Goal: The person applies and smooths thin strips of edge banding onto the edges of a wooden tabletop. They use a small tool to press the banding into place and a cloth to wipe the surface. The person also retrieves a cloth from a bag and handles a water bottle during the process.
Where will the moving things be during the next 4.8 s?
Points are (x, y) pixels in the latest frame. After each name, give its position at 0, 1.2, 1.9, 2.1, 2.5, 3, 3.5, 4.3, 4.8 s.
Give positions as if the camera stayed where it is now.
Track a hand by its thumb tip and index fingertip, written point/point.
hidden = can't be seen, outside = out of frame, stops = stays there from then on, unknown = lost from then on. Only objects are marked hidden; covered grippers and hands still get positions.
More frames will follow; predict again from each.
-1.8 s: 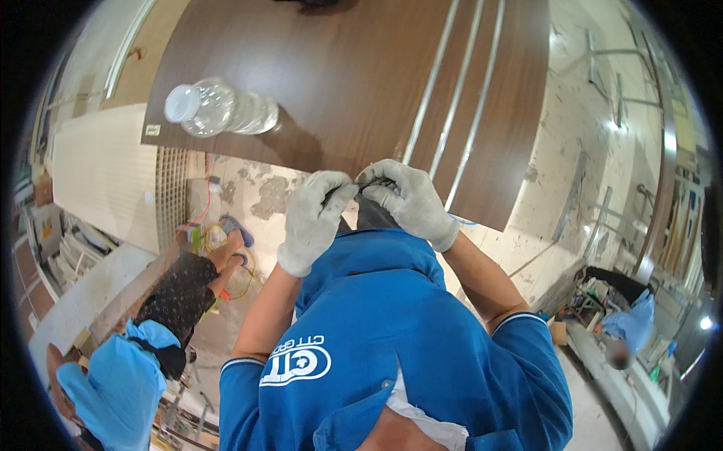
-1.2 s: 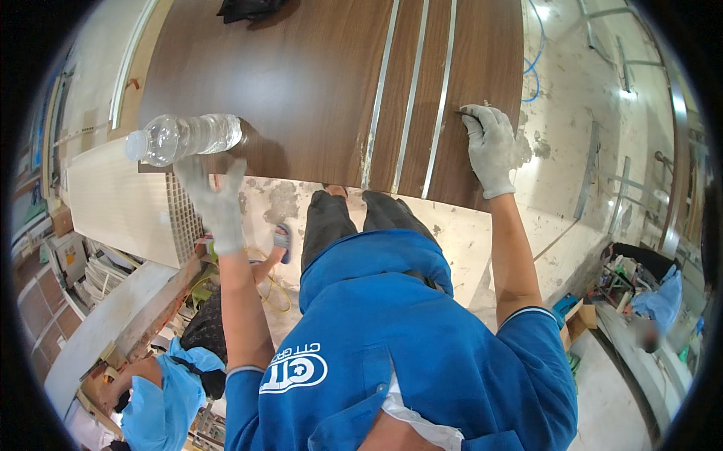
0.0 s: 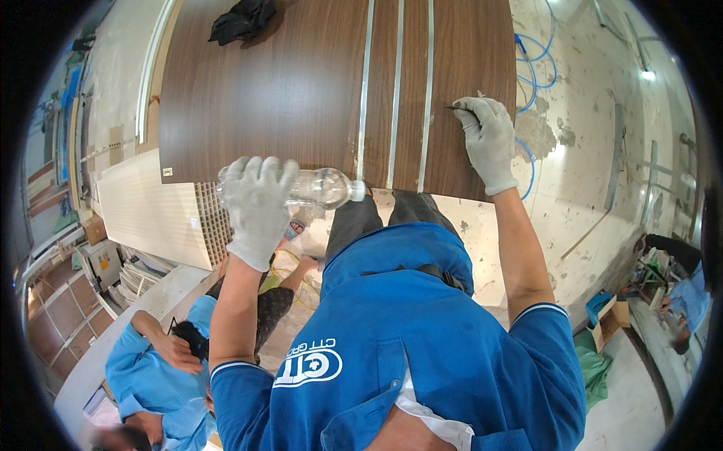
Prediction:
clear plastic water bottle: (294, 188) (233, 122) (323, 123) (332, 117) (333, 123) (325, 124) (209, 122) (216, 127) (216, 127)
small thin metal blade: (453, 107) (459, 108) (466, 111) (471, 113) (480, 121) (474, 118) (447, 108) (442, 112) (441, 124)
left hand: (278, 187)/(288, 166) (262, 146)/(242, 126) (307, 128)/(320, 103) (312, 119)/(329, 101) (309, 125)/(328, 109) (300, 130)/(314, 106) (244, 113)/(208, 102) (243, 150)/(214, 142) (240, 137)/(218, 134)
right hand: (458, 111)/(461, 104) (465, 110)/(466, 104) (470, 115)/(471, 108) (475, 118)/(476, 112) (484, 125)/(487, 119) (478, 123)/(480, 117) (453, 111)/(450, 106) (457, 120)/(447, 114) (455, 125)/(446, 118)

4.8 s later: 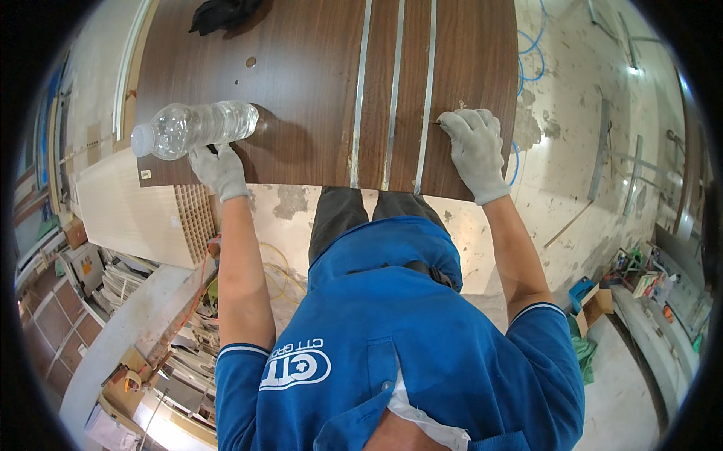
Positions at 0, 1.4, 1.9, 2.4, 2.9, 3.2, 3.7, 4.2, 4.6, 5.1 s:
small thin metal blade: (437, 122) (436, 161) (440, 165) (445, 170) (428, 200) (419, 186) (416, 189) (412, 45) (412, 52) (415, 42)
left hand: (222, 134)/(198, 131) (220, 135)/(199, 130) (218, 135)/(197, 130) (281, 189)/(271, 180) (330, 183)/(326, 171) (406, 179)/(408, 167) (421, 169)/(422, 164) (400, 47)/(405, 42) (397, 51)/(408, 47) (399, 46)/(408, 41)
right hand: (452, 123)/(442, 116) (450, 163)/(439, 156) (447, 180)/(437, 172) (451, 183)/(448, 175) (438, 200)/(433, 192) (433, 179)/(430, 174) (436, 160)/(436, 147) (469, 86)/(472, 81) stops

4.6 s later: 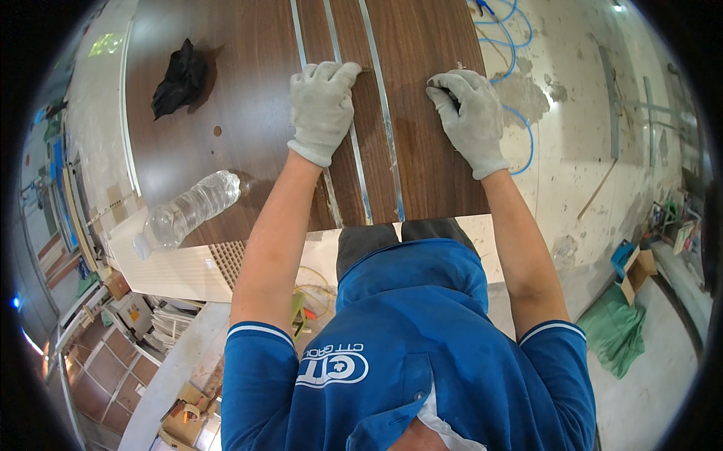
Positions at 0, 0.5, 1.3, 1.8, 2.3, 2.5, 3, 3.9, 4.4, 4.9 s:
small thin metal blade: (363, 71) (362, 59) (376, 123) (385, 153) (386, 149) (390, 175) (389, 169) (395, 208) (396, 212) (396, 214)
left hand: (348, 76)/(357, 67) (348, 69)/(355, 61) (357, 141)/(371, 126) (363, 167)/(379, 153) (364, 166)/(379, 151) (370, 187)/(382, 172) (366, 183)/(381, 167) (378, 222)/(389, 208) (379, 223)/(390, 211) (379, 227)/(390, 214)

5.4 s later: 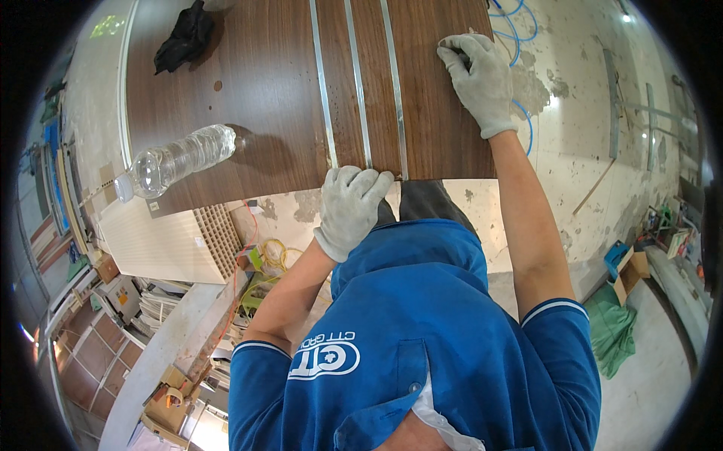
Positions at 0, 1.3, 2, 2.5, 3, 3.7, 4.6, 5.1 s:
small thin metal blade: (396, 177) (402, 126) (403, 160) (401, 189) (372, 211) (398, 149) (396, 188) (343, 222)
left hand: (380, 193)/(390, 179) (381, 135)/(394, 130) (382, 176)/(394, 162) (383, 199)/(395, 186) (378, 229)/(383, 212) (201, 170)/(190, 169) (202, 160)/(191, 160) (331, 224)/(352, 205)
right hand: (442, 50)/(446, 45) (442, 50)/(446, 45) (442, 50)/(445, 44) (445, 50)/(449, 44) (393, 223)/(379, 204) (419, 154)/(408, 144) (410, 190)/(401, 184) (348, 219)/(348, 209)

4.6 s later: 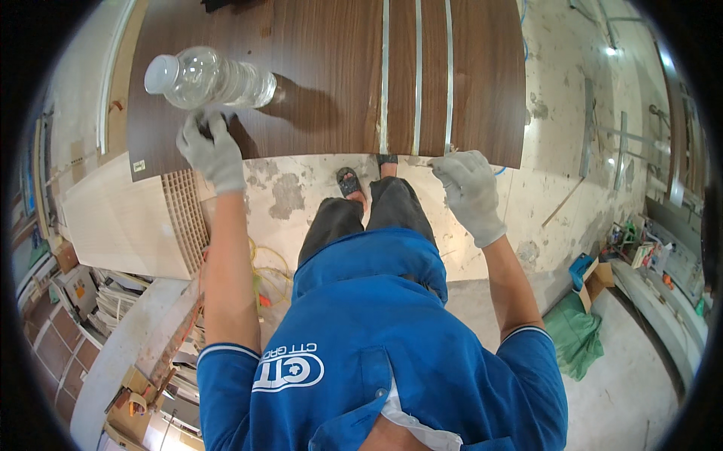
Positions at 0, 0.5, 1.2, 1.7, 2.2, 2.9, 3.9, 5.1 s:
small thin metal blade: (430, 166) (393, 186) (396, 104) (403, 100) (407, 110) (406, 147) (403, 153) (408, 155)
left hand: (215, 113)/(200, 113) (389, 183)/(397, 173) (380, 112)/(385, 100) (389, 106)/(394, 98) (390, 118)/(400, 109) (389, 158)/(400, 145) (387, 166)/(399, 150) (391, 168)/(404, 154)
right hand: (443, 170)/(436, 162) (401, 182)/(399, 173) (483, 104)/(487, 98) (483, 103)/(487, 99) unknown

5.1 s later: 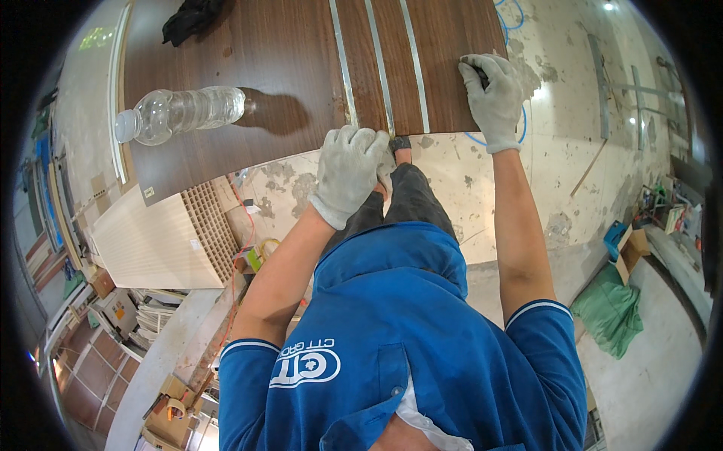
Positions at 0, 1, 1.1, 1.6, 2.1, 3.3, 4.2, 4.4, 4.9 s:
small thin metal blade: (391, 138) (391, 137) (390, 132) (386, 123) (391, 135) (393, 140) (362, 203) (380, 137) (370, 69)
left hand: (376, 154)/(386, 137) (377, 149)/(389, 135) (374, 146)/(384, 130) (373, 144)/(379, 126) (374, 148)/(384, 135) (377, 155)/(388, 143) (372, 206)/(378, 190) (322, 170)/(311, 153) (224, 117)/(207, 115)
right hand: (462, 66)/(466, 61) (462, 65)/(467, 60) (463, 66)/(467, 61) (462, 67)/(466, 62) (462, 66)/(466, 61) (462, 66)/(467, 62) (380, 212)/(361, 184) (395, 147)/(389, 131) (382, 72)/(380, 64)

